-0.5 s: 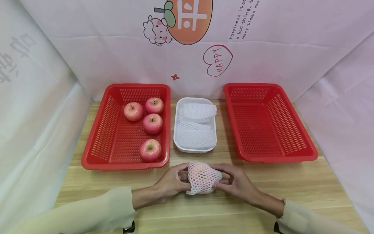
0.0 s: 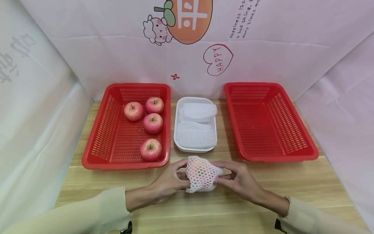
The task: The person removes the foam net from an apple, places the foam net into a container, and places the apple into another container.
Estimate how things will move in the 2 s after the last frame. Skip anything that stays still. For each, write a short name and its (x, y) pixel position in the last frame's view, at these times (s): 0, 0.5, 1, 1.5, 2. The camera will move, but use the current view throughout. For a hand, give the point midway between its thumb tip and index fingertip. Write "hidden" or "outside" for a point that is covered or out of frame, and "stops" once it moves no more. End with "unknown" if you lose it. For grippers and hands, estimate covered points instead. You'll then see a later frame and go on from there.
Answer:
red apple: (200, 173) (196, 168) (189, 159) (169, 141) hidden
white foam net: (203, 174) (203, 170) (203, 161) (210, 137) hidden
left hand: (199, 172) (196, 168) (189, 157) (170, 137) unknown
right hand: (215, 173) (218, 168) (222, 160) (232, 134) unknown

